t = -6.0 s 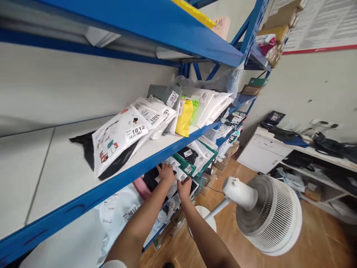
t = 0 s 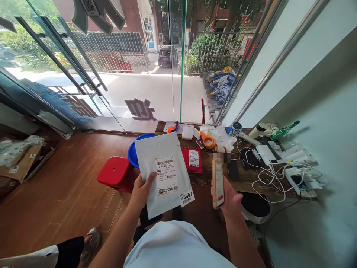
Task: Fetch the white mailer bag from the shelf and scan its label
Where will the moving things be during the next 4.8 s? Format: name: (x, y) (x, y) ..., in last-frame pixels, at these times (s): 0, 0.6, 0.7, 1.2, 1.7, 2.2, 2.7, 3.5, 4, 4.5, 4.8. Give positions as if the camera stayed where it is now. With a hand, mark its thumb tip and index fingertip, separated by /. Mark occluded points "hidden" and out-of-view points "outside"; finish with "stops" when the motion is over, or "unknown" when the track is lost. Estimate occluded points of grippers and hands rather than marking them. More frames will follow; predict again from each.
white mailer bag: (163, 173) (165, 181) (164, 181) (158, 179) (162, 180) (165, 176) (163, 177) (165, 178) (165, 177) (151, 175) (156, 174)
smartphone with lit screen: (218, 181) (199, 183) (198, 183) (211, 186) (205, 185) (205, 182) (201, 181) (203, 182) (203, 180) (206, 177) (209, 177)
left hand: (155, 172)/(154, 168) (160, 179)/(157, 174) (160, 179)/(157, 175) (151, 178)/(148, 173) (155, 176)/(153, 172) (158, 174)/(155, 169) (158, 176)/(154, 172) (157, 177)/(154, 172) (157, 175)/(155, 171) (150, 174)/(145, 174) unknown
right hand: (239, 195)/(215, 173) (212, 204)/(208, 177) (212, 205)/(207, 176) (239, 192)/(218, 178) (230, 196)/(214, 177) (221, 189)/(213, 173) (211, 206)/(211, 173) (212, 206)/(211, 173) (211, 203)/(211, 171) (219, 177)/(211, 174) (220, 173)/(215, 173)

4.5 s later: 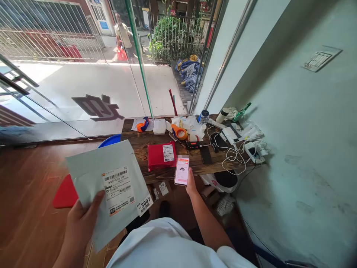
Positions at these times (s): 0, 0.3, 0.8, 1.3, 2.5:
white mailer bag: (109, 191) (115, 188) (125, 183) (126, 183) (128, 181)
right hand: (191, 168)/(184, 167) (193, 163)/(189, 164) (181, 175)/(193, 167) stops

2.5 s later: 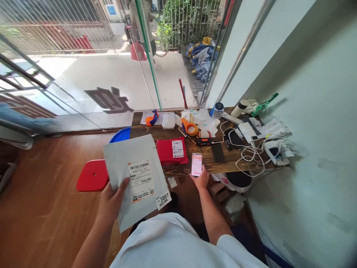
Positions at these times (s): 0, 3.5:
white mailer bag: (136, 181) (85, 203)
left hand: (128, 179)/(126, 177) (65, 202)/(69, 200)
right hand: (191, 173)/(203, 165) (176, 158)/(178, 155)

